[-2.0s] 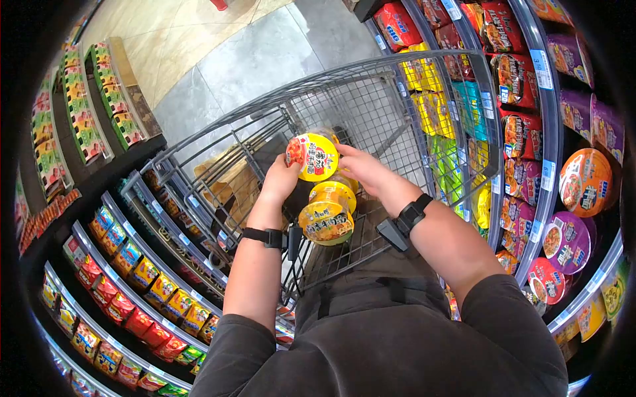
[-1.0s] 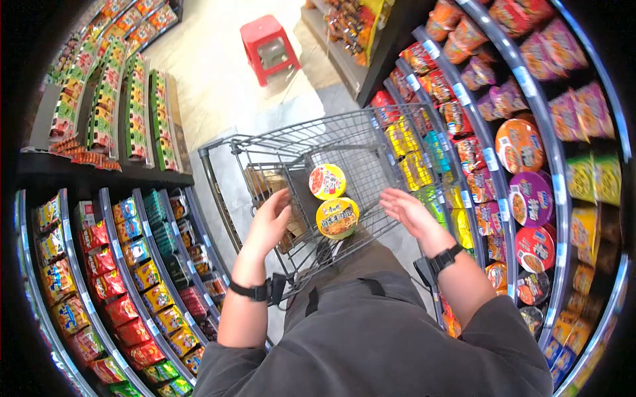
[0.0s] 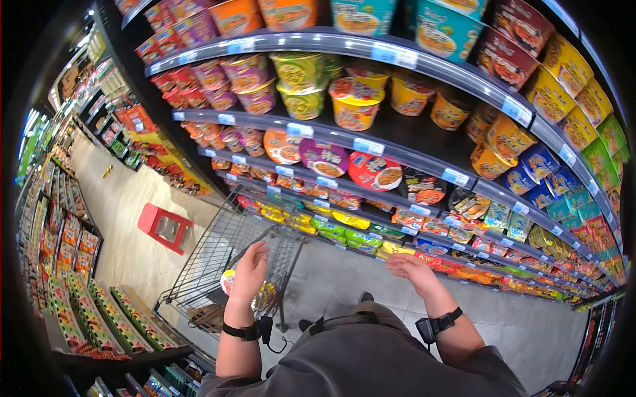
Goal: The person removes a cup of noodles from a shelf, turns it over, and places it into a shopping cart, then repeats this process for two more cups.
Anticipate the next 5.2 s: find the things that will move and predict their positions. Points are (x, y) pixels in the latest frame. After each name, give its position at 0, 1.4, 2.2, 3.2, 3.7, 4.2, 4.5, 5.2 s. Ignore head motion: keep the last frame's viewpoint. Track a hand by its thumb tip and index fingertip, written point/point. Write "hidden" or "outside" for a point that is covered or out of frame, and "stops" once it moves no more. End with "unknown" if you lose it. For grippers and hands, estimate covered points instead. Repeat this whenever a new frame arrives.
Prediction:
yellow tomato noodle cup: (356, 102) (357, 102) (374, 117) (287, 284) (216, 349) (204, 326) (199, 292) (221, 281)
left hand: (265, 257)/(264, 243) (332, 118)/(328, 92) (353, 143)/(347, 106) (286, 316)/(256, 293) (224, 371)/(199, 355) (208, 348)/(192, 332) (198, 308)/(192, 299) (217, 291)/(214, 290)
right hand: (401, 264)/(391, 257) (388, 124)/(387, 98) (407, 149)/(399, 112) (335, 283)/(306, 262) (239, 348)/(226, 336) (219, 321)/(215, 312) (204, 283)/(203, 278) (224, 271)/(226, 270)

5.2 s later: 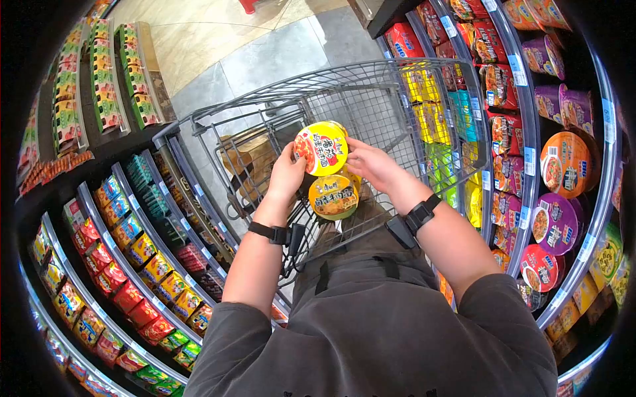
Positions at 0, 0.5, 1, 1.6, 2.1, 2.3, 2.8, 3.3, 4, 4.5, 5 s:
golden-orange braised beef noodle cup: (333, 197) (333, 198) (326, 224) (346, 365) (456, 370) (487, 360) (521, 358) (543, 352) (550, 333) stops
left hand: (303, 157)/(292, 142) (312, 203)/(308, 192) (304, 242)/(295, 217) (332, 385)/(314, 348) (452, 385)/(471, 360) (484, 375)/(505, 352) (517, 368)/(536, 354) (535, 365)/(553, 353) (546, 339)/(564, 327) (544, 342)/(565, 329) (528, 344)/(542, 342)
right hand: (349, 153)/(343, 139) (356, 206)/(353, 190) (352, 227)/(353, 207) (395, 380)/(375, 356) (464, 385)/(473, 362) (483, 372)/(495, 353) (505, 374)/(521, 359) (520, 369)/(536, 358) (531, 355)/(544, 346) (526, 359)/(540, 350) (507, 360)/(517, 351)

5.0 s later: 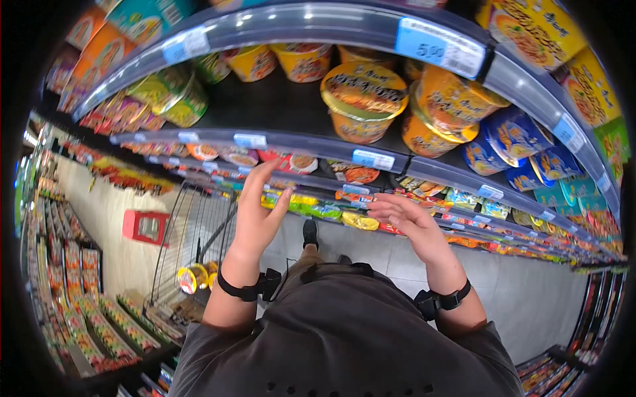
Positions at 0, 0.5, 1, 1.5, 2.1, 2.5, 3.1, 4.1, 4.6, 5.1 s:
yellow tomato noodle cup: (188, 280) (188, 280) (188, 280) (188, 280) (188, 280) (188, 279) (151, 297) (192, 289) (275, 211) (241, 127)
left hand: (286, 192)/(278, 162) (201, 272)/(192, 259) (160, 344)/(151, 337) (169, 349)/(160, 343) (182, 303)/(178, 301) (191, 291)/(189, 288) (154, 310)/(141, 299) (189, 308)/(173, 277) (266, 244)/(232, 190) (224, 164)/(203, 130)
right hand: (390, 219)/(378, 193) (304, 245)/(291, 240) (190, 309)/(186, 304) (172, 318)/(172, 313) (186, 275)/(190, 270) (191, 274)/(192, 265) (153, 281)/(156, 282) (203, 297)/(205, 277) (299, 246)/(303, 200) (277, 177)/(280, 121)

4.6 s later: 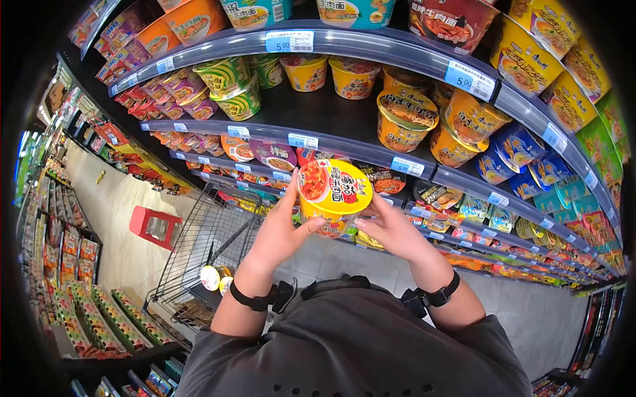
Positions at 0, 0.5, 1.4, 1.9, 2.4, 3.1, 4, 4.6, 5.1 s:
yellow tomato noodle cup: (334, 195) (313, 119) (287, 99) (282, 96) stops
left hand: (324, 221)/(297, 172) (299, 146)/(279, 116) (273, 115)/(263, 94) (257, 124)/(250, 101) (223, 223)/(215, 208) (161, 341)/(153, 334) (177, 322)/(172, 315) (202, 286)/(200, 287) (199, 284)/(197, 287)
right hand: (355, 225)/(357, 190) (346, 162)/(347, 121) (308, 122)/(313, 94) (322, 116)/(321, 95) (329, 194)/(317, 190) (246, 271)/(237, 270) (197, 288)/(197, 288) (211, 270)/(219, 266) (203, 270)/(207, 265)

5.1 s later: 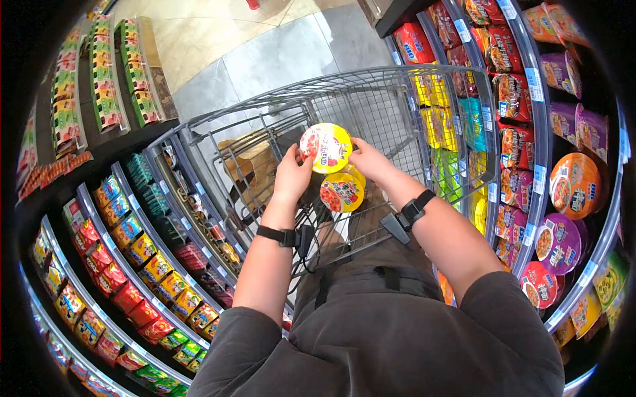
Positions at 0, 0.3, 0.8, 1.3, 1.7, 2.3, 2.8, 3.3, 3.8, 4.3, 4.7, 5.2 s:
yellow tomato noodle cup: (326, 148) (325, 172) (332, 349) (400, 381) (468, 369) (511, 363) (551, 357) (565, 336) stops
left hand: (308, 158)/(293, 146) (297, 197)/(279, 169) (307, 377)/(280, 375) outside (455, 391)/(485, 374) (494, 378)/(522, 366) (533, 371)/(557, 362) (553, 346)/(574, 338) (551, 347)/(573, 338) (520, 358)/(534, 354) (497, 369)/(495, 365) (343, 396)/(330, 388)
right hand: (345, 156)/(347, 139) (352, 177)/(356, 152) (382, 369)/(367, 351) outside/(427, 374) (468, 383)/(475, 364) (491, 383)/(509, 366) (519, 377)/(540, 368) (539, 358)/(555, 349) (539, 357)/(554, 347) (514, 362)/(516, 358) (500, 359)/(492, 360) (465, 362)/(458, 365)

